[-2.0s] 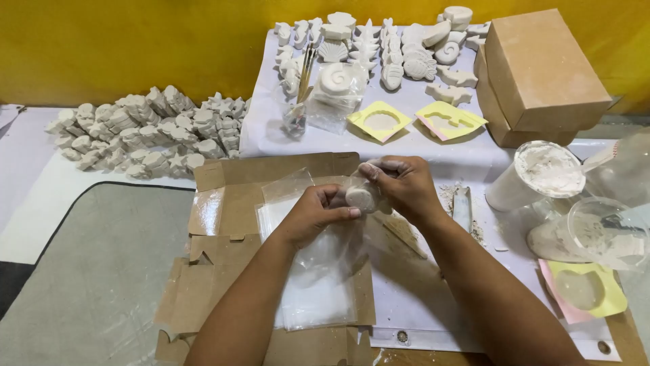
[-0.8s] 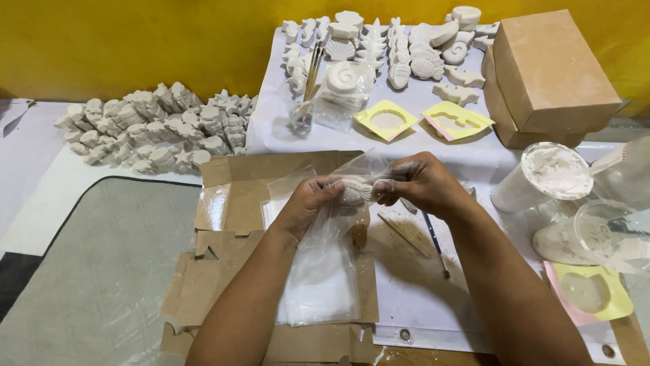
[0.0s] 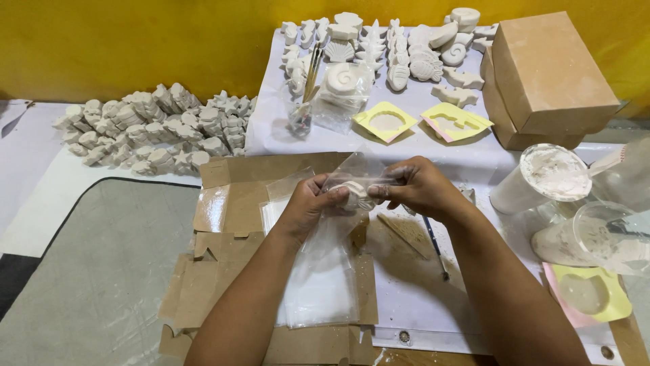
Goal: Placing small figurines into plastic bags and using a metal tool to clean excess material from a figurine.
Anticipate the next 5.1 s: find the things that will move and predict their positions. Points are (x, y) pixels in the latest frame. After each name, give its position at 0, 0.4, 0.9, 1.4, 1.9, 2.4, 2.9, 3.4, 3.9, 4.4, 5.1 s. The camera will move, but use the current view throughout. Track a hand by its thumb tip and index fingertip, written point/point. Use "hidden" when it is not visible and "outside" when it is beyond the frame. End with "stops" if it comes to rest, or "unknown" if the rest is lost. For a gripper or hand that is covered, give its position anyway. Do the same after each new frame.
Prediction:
clear plastic bag: (342, 208) (341, 214) (343, 210) (366, 192) (364, 197) (356, 167) (348, 168) (349, 175) (346, 177) (354, 172) (363, 193)
small white plaster figurines: (352, 196) (349, 209) (348, 205) (357, 209) (361, 195) (357, 161) (346, 165) (343, 175) (343, 177) (345, 176) (361, 197)
left hand: (351, 189)/(351, 181) (351, 188)/(356, 187) (346, 176)/(354, 176) (373, 216)/(368, 205) (361, 200)/(364, 192) (353, 181)/(363, 173) (334, 174)/(345, 171) (330, 174)/(338, 170) (349, 176)/(348, 168) (340, 178)/(339, 171) (356, 185)/(361, 184)
right hand: (370, 193)/(373, 192) (362, 202)/(362, 203) (368, 193)/(370, 193) (388, 158)/(389, 168) (373, 202)/(379, 198) (363, 165)/(371, 163) (372, 176)/(373, 181) (362, 184)/(365, 175) (354, 208)/(357, 199) (373, 188)/(373, 178) (378, 185)/(382, 182)

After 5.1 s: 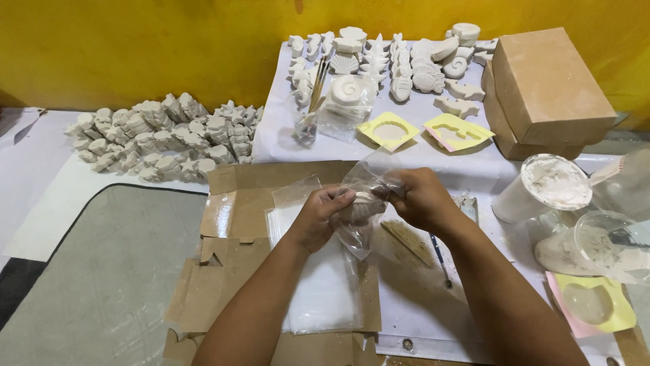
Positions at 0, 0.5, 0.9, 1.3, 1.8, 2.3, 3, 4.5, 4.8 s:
clear plastic bag: (366, 201) (368, 202) (349, 185) (360, 188) (367, 183) (367, 178) (361, 180) (345, 171) (357, 169)
small white plaster figurines: (364, 204) (368, 210) (352, 193) (357, 196) (355, 191) (357, 182) (351, 178) (321, 170) (328, 171)
left hand: (359, 193)/(364, 192) (363, 198)/(365, 196) (334, 179)/(343, 181) (332, 176)/(344, 201) (362, 197)/(354, 179) (342, 181)/(348, 181) (336, 177)/(331, 176) (350, 189)/(335, 175) (335, 185)/(335, 167)
right hand: (380, 193)/(384, 190) (363, 193)/(371, 187) (352, 203)/(363, 194) (364, 180)/(368, 187) (365, 181)/(375, 178) (376, 168)/(381, 173) (361, 177)/(371, 183) (360, 178)/(359, 182) (376, 169)/(375, 171)

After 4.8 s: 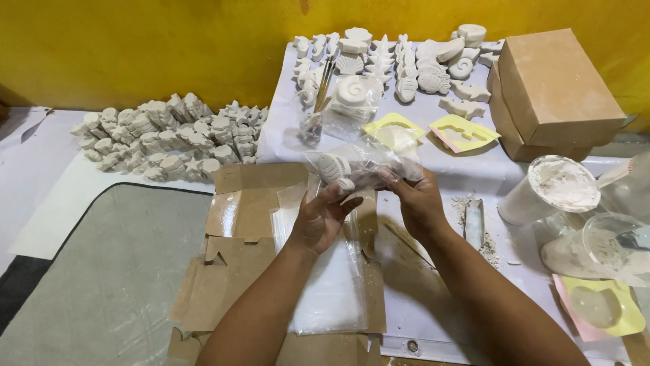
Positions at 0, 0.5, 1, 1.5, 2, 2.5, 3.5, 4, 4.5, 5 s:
clear plastic bag: (363, 169) (367, 176) (366, 183) (336, 168) (331, 167) (337, 169) (304, 186) (357, 164) (390, 162) (381, 169)
small white plaster figurines: (333, 171) (341, 180) (359, 204) (344, 193) (342, 197) (347, 204) (334, 208) (355, 186) (352, 173) (352, 182)
left hand: (340, 185)/(340, 167) (336, 174)/(337, 169) (367, 198)/(361, 197) (335, 178)/(331, 177) (331, 175)/(326, 182) (343, 176)/(341, 181) (313, 170)/(308, 177) (351, 184)/(339, 167) (354, 185)/(348, 173) (367, 201)/(365, 201)
right hand: (381, 170)/(380, 172) (358, 194)/(366, 187) (371, 196)/(375, 190) (351, 208)/(362, 208) (367, 214)/(368, 191) (352, 219)/(358, 202) (357, 223)/(364, 207) (354, 187)/(366, 184) (365, 179)/(371, 184) (374, 176)/(376, 182)

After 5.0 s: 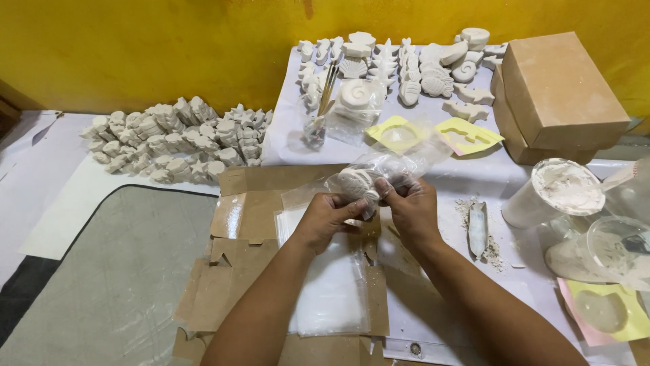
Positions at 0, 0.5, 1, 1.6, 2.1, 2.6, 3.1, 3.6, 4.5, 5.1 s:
clear plastic bag: (384, 171) (386, 165) (370, 172) (382, 183) (387, 197) (382, 184) (371, 179) (352, 194) (345, 202) (354, 196)
small white plaster figurines: (355, 184) (365, 187) (355, 200) (360, 209) (376, 221) (364, 208) (360, 209) (352, 212) (341, 217) (349, 216)
left hand: (370, 202)/(368, 203) (373, 215)/(371, 210) (371, 202)/(366, 195) (370, 202)/(366, 202) (386, 238)/(377, 204) (376, 220)/(371, 201) (361, 206)/(360, 193) (349, 191)/(347, 190) (319, 180)/(323, 178) (344, 184)/(346, 187)
right hand: (377, 178)/(379, 184) (384, 174)/(382, 180) (364, 187)/(368, 191) (377, 183)/(402, 160) (391, 167)/(382, 178) (380, 178)/(386, 177) (378, 177)/(385, 172) (356, 201)/(370, 189) (356, 195)/(373, 195) (367, 179)/(383, 168)

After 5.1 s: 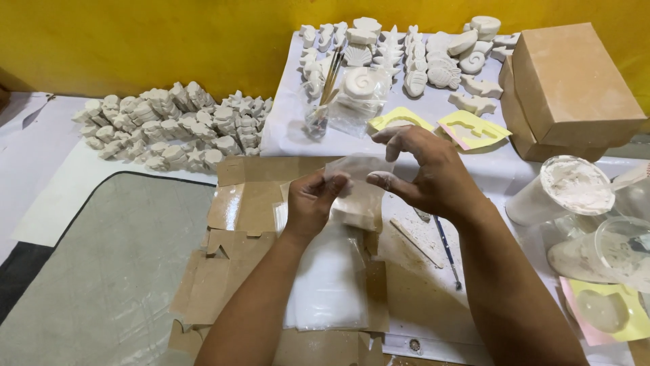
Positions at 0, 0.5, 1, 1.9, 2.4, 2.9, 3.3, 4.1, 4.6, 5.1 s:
clear plastic bag: (357, 191) (347, 189) (354, 171) (336, 160) (330, 165) (333, 167) (338, 165) (345, 177) (344, 185) (345, 194)
small white plaster figurines: (352, 211) (345, 213) (355, 204) (346, 189) (337, 198) (340, 201) (341, 201) (343, 201) stops
left hand: (347, 178)/(349, 182) (324, 167)/(340, 174) (362, 212)/(356, 180) (350, 193)/(342, 178) (325, 162)/(334, 170) (314, 161)/(322, 168) (322, 166)/(312, 148) (325, 163)/(323, 156) (335, 186)/(326, 159) (331, 189)/(327, 177)
right hand: (372, 174)/(390, 163) (367, 182)/(371, 185) (373, 155)/(377, 170) (351, 205)/(355, 180) (338, 209)/(342, 188) (349, 171)/(345, 177) (350, 171)/(352, 164) (369, 168)/(356, 160) (359, 197)/(357, 171) (364, 190)/(363, 176)

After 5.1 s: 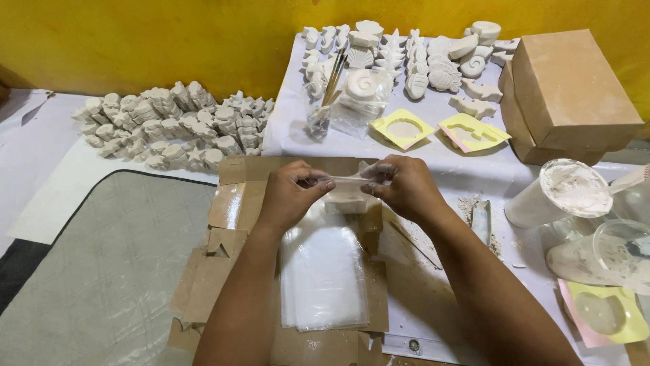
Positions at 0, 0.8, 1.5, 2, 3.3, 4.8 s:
left hand: (333, 188)/(330, 176) (338, 179)/(338, 179) (335, 174)/(337, 170) (335, 175)/(335, 172) (331, 185)/(329, 170) (350, 204)/(347, 184)
right hand: (366, 190)/(365, 175) (361, 193)/(364, 187) (362, 183)/(364, 178) (361, 177)/(358, 180) (364, 187)/(363, 172) (360, 205)/(357, 188)

